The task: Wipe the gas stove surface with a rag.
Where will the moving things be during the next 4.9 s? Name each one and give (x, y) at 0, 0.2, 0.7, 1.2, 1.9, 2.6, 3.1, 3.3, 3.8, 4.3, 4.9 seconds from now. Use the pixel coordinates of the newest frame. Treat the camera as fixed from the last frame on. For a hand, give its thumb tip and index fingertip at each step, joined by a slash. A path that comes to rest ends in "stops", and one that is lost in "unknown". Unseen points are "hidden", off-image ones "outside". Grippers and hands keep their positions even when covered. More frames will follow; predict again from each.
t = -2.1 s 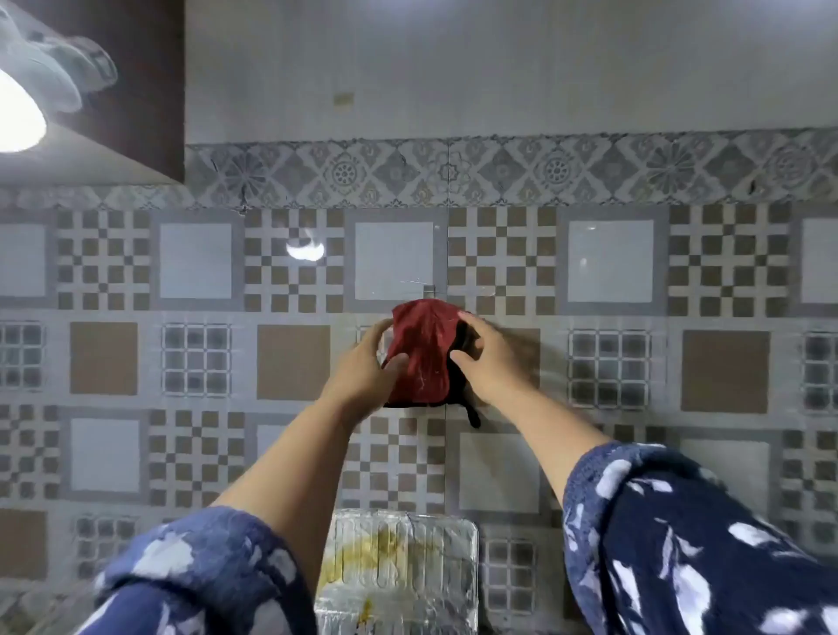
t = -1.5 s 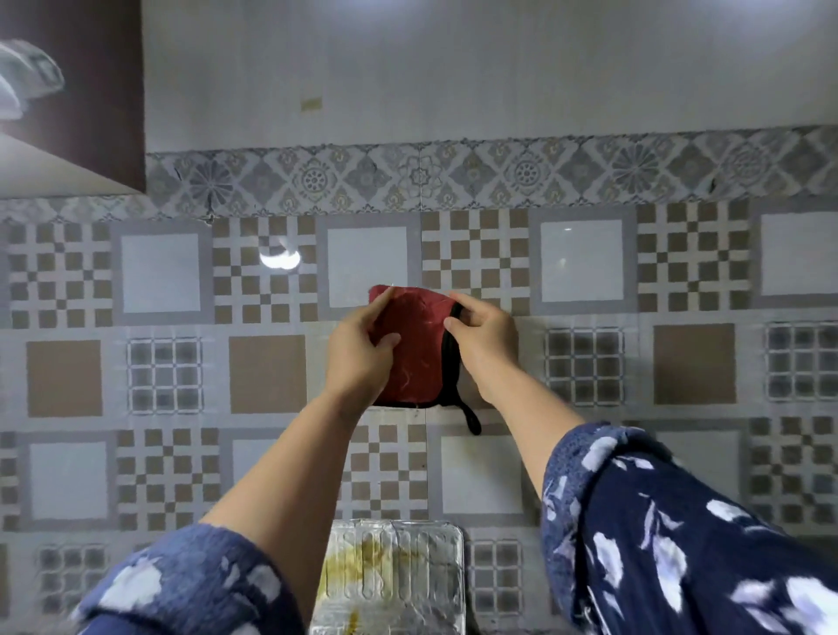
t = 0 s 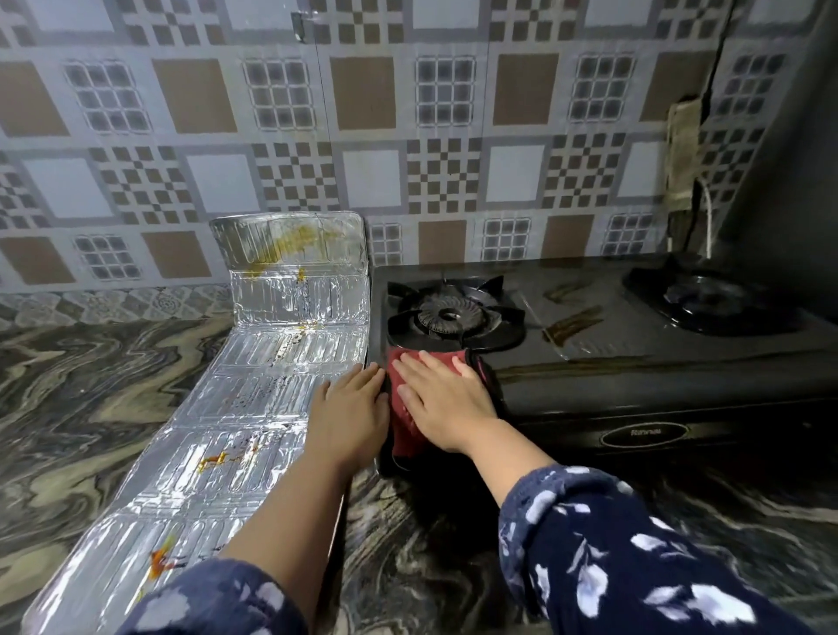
red rag with black trim: (429, 390) (450, 393) (465, 394) (501, 396) (669, 368) (835, 355) (836, 355) (789, 369) (697, 374) (614, 322) (573, 269)
left hand: (386, 389)/(383, 362) (385, 393)/(382, 367) (402, 374)/(408, 368) (436, 375)/(449, 364) (607, 363)/(605, 355) (751, 345)/(740, 339) (750, 341)/(737, 340) (726, 345)/(722, 339) (623, 338)/(618, 334) (582, 295)/(581, 289) (556, 249)/(557, 242)
right hand: (401, 383)/(396, 354) (423, 384)/(421, 353) (441, 385)/(440, 355) (474, 386)/(472, 356) (636, 357)/(640, 330) (790, 341)/(811, 324) (795, 342)/(807, 322) (747, 355)/(752, 330) (666, 364)/(664, 339) (592, 317)/(582, 298) (559, 256)/(557, 248)

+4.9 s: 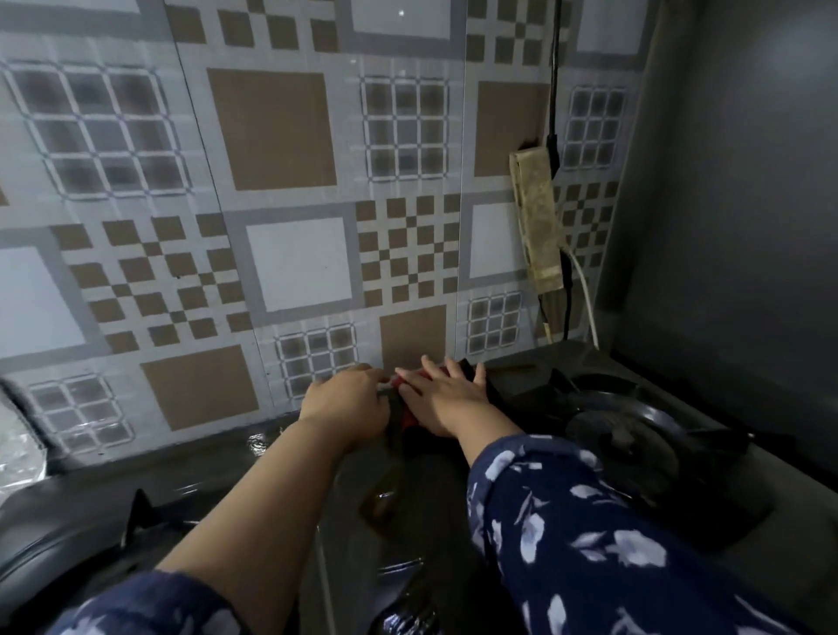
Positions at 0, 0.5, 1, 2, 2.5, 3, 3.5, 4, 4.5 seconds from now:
red rag with black trim: (426, 399) (429, 395) (487, 369) (433, 398) (432, 563) outside outside (349, 516) (364, 407)
left hand: (385, 388)/(390, 368) (392, 387)/(396, 359) (442, 392)/(441, 357) (392, 405)/(388, 377) (350, 502)/(353, 449) outside/(283, 629) outside/(232, 621) (185, 619)/(207, 573) (198, 595)/(188, 572)
right hand: (399, 385)/(399, 366) (415, 432)/(403, 372) (464, 372)/(480, 342) (392, 410)/(396, 385) (395, 609)/(373, 547) outside outside/(317, 587) (302, 535)/(302, 481) (322, 410)/(327, 387)

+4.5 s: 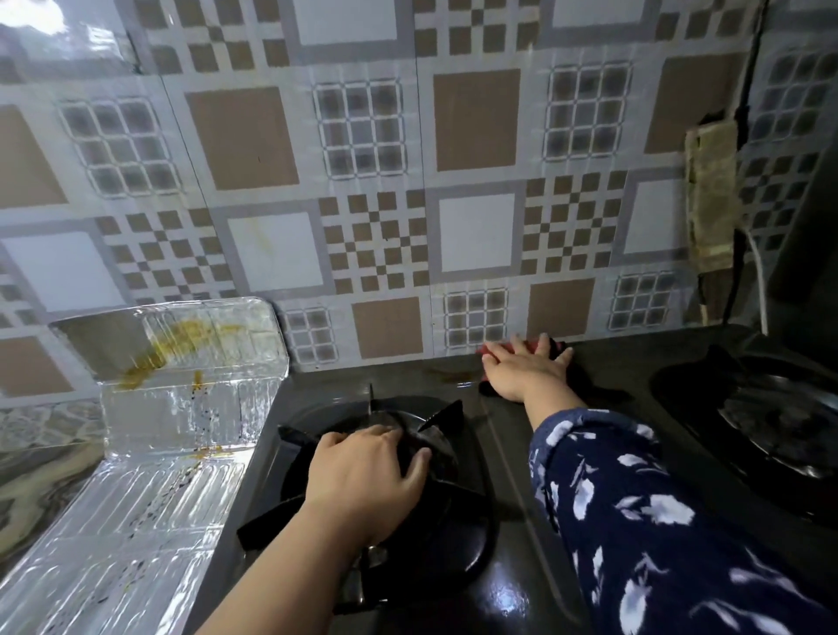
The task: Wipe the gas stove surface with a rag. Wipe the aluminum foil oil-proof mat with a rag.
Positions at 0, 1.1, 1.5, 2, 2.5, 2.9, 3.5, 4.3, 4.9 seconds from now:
red rag with black trim: (519, 356) (477, 377) (420, 371) (315, 382) (400, 366) (503, 411) (526, 619) outside outside
aluminum foil oil-proof mat: (138, 530) (138, 530) (138, 530) (138, 530) (138, 530) (138, 530) (138, 530) (138, 530) (156, 570)
left hand: (428, 447)/(406, 441) (400, 447)/(397, 445) (313, 399)/(315, 380) (309, 405)/(283, 405) (348, 407)/(340, 390) (383, 454)/(373, 431) outside/(307, 553) outside outside
right hand: (486, 353)/(485, 337) (455, 388)/(446, 363) (406, 373)/(394, 354) (307, 390)/(285, 376) (398, 375)/(382, 362) (478, 429)/(465, 402) outside/(486, 563) outside outside

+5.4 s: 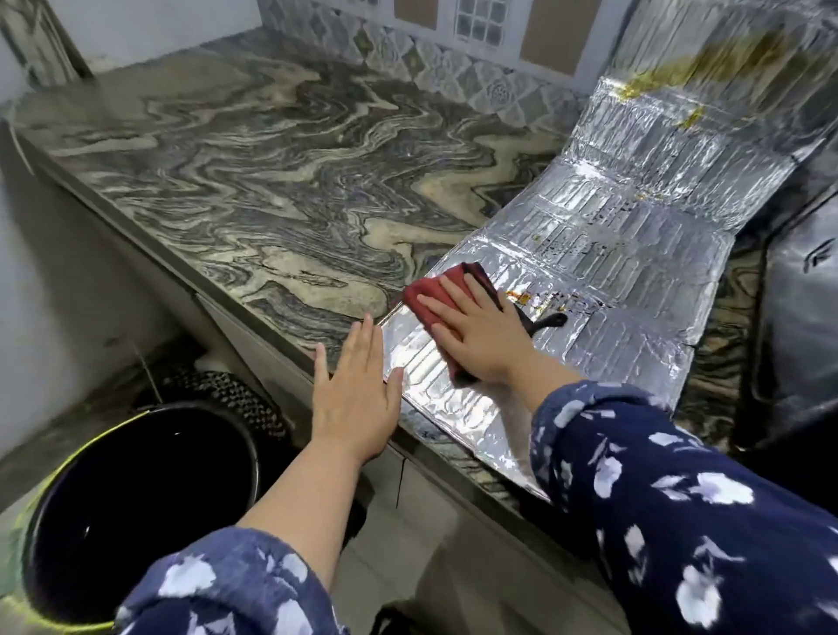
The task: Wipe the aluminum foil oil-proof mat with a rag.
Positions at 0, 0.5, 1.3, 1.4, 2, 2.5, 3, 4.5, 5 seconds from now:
red rag with black trim: (453, 312) (470, 314) (540, 313) (515, 335) (600, 338) (593, 362) (594, 382) (497, 275) (499, 307)
aluminum foil oil-proof mat: (596, 268) (590, 274) (588, 271) (585, 269) (577, 270) (564, 278) (557, 295) (559, 308) (559, 320)
left hand: (399, 362)/(376, 318) (394, 367)/(376, 319) (391, 362)/(373, 320) (391, 363)/(375, 320) (387, 363)/(373, 321) (375, 385)/(358, 340) (479, 311)/(466, 268) (452, 299)/(446, 260) (449, 289)/(450, 248)
right hand: (433, 322)/(421, 292) (443, 318)/(439, 287) (509, 311)/(509, 284) (485, 340)/(484, 308) (568, 342)/(569, 310) (559, 365)/(558, 330) (564, 400)/(556, 344) (474, 265)/(474, 238) (471, 302)/(472, 270)

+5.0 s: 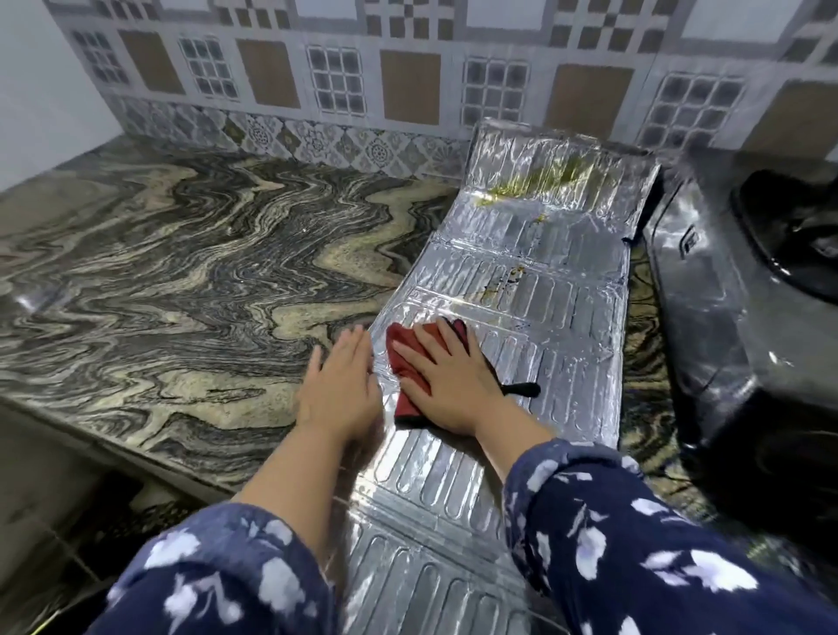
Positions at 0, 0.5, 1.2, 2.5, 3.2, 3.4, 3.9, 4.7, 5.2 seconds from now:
red rag with black trim: (429, 367) (508, 322) (508, 369) (462, 301) (449, 274) (504, 280) (544, 322) (533, 320) (499, 335)
aluminum foil oil-proof mat: (498, 347) (498, 340) (489, 350) (495, 329) (496, 327) (493, 328) (494, 329) (492, 332) (455, 344)
left hand: (373, 365)/(364, 321) (383, 347)/(370, 313) (365, 357)/(358, 323) (419, 312)/(399, 277) (413, 315)/(395, 277) (412, 316)/(393, 278) (414, 319)/(396, 284) (422, 313)/(405, 284) (391, 314)/(379, 290)
right hand: (400, 372)/(393, 336) (482, 322)/(487, 291) (466, 367)/(482, 329) (434, 302)/(437, 270) (423, 270)/(425, 246) (476, 273)/(489, 249) (519, 324)/(544, 295) (502, 323)/(525, 291) (467, 343)/(494, 308)

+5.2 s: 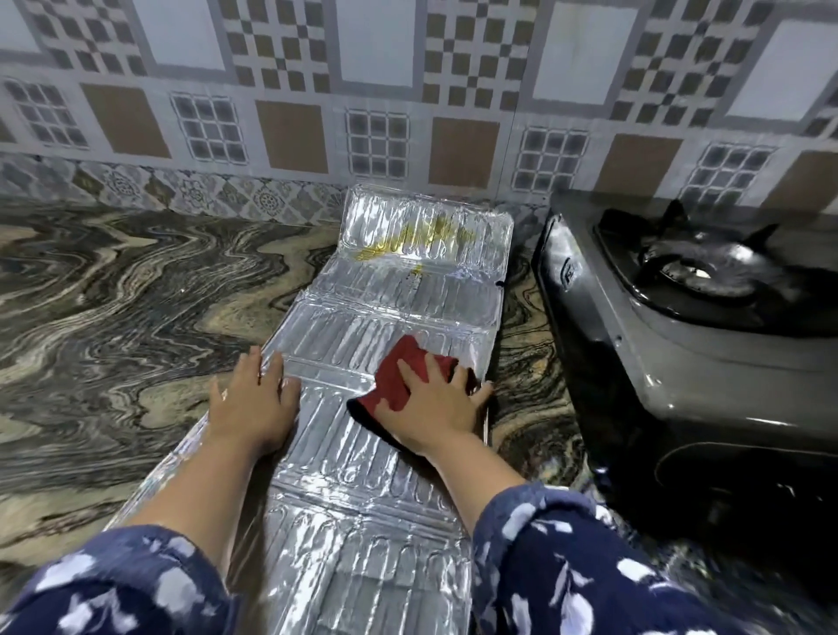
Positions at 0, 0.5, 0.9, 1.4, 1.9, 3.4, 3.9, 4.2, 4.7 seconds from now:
red rag with black trim: (411, 384) (410, 379) (432, 301) (378, 296) (434, 353) (435, 265) (450, 256) (385, 264) (390, 258)
aluminum foil oil-proof mat: (367, 399) (370, 398) (384, 386) (375, 387) (375, 398) (386, 359) (386, 351) (380, 364) (384, 369)
left hand: (292, 376)/(276, 350) (334, 354)/(321, 324) (339, 351)/(326, 322) (340, 352)/(330, 319) (338, 360)/(325, 329) (354, 309)/(341, 286) (356, 307)/(345, 283) (350, 315)/(337, 290) (355, 327)/(340, 296)
right hand: (378, 398)/(403, 354) (374, 396)/(392, 351) (408, 308)/(421, 282) (357, 305)/(355, 282) (403, 368)/(412, 335) (401, 267)/(424, 248) (414, 253)/(448, 238) (357, 270)/(369, 246) (357, 259)/(381, 239)

